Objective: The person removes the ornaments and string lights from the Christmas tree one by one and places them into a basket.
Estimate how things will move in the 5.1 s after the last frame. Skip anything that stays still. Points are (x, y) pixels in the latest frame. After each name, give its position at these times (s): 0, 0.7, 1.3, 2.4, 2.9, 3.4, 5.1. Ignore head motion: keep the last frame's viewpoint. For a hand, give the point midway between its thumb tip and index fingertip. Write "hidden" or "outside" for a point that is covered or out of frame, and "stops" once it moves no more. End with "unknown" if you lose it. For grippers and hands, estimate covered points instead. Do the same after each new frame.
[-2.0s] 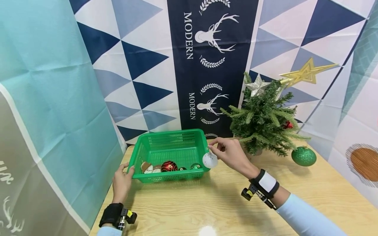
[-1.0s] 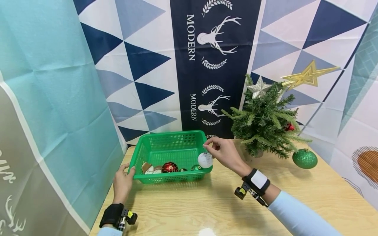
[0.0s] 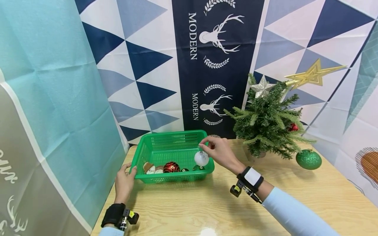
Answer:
white ball ornament: (201, 159) (198, 159) (193, 160) (191, 160) stops
right hand: (206, 146) (203, 147) (198, 148) (195, 148) (194, 149) (193, 151) (198, 159)

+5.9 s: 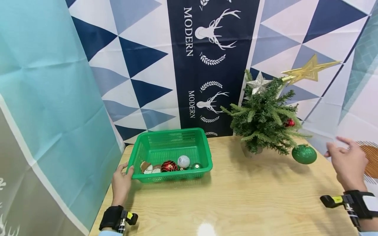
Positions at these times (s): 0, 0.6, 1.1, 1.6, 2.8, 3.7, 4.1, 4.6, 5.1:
large green glitter ball ornament: (304, 155) (304, 155) (306, 153) (315, 146) (314, 148) (314, 153) (316, 151) (316, 150) (329, 154)

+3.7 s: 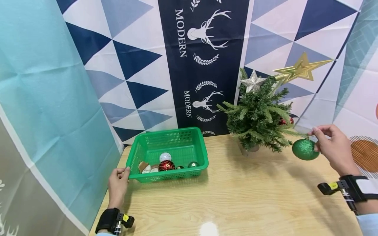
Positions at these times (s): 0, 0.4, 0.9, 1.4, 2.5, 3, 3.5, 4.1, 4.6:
large green glitter ball ornament: (305, 149) (308, 147) (307, 146) (320, 150) (304, 157) (289, 159) (264, 162) (245, 162) (238, 158)
right hand: (321, 131) (320, 132) (322, 128) (332, 130) (321, 136) (304, 140) (278, 145) (257, 145) (247, 140)

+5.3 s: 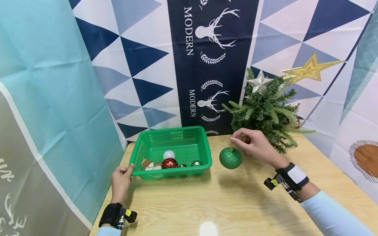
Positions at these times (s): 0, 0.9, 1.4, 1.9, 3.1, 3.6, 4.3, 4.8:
large green glitter ball ornament: (230, 158) (217, 157) (214, 158) (208, 157) (195, 155) (194, 154) stops
right hand: (239, 141) (225, 142) (220, 141) (214, 139) (201, 139) (200, 138) stops

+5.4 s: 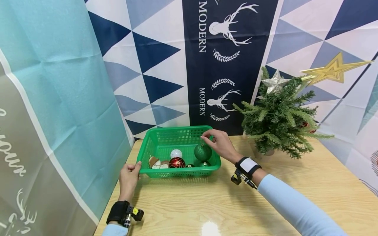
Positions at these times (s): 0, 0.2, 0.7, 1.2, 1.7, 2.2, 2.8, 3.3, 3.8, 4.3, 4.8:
right hand: (208, 138) (208, 139) (211, 144) (212, 148) (221, 147) (328, 73) (371, 82) (367, 82) (364, 79) (361, 78) (354, 75)

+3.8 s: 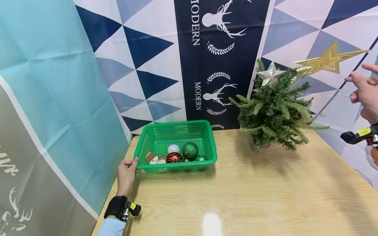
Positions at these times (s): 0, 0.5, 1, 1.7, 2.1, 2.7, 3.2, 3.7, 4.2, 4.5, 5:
gold star tree topper: (330, 60) (330, 60) (330, 60) (328, 61) (345, 55) (342, 55) (308, 63) (284, 71) (265, 81) (255, 87) (248, 92)
right hand: (360, 70) (357, 68) (350, 66) (346, 73) (370, 65) outside (346, 61) (321, 68) (299, 78) (289, 84) (279, 92)

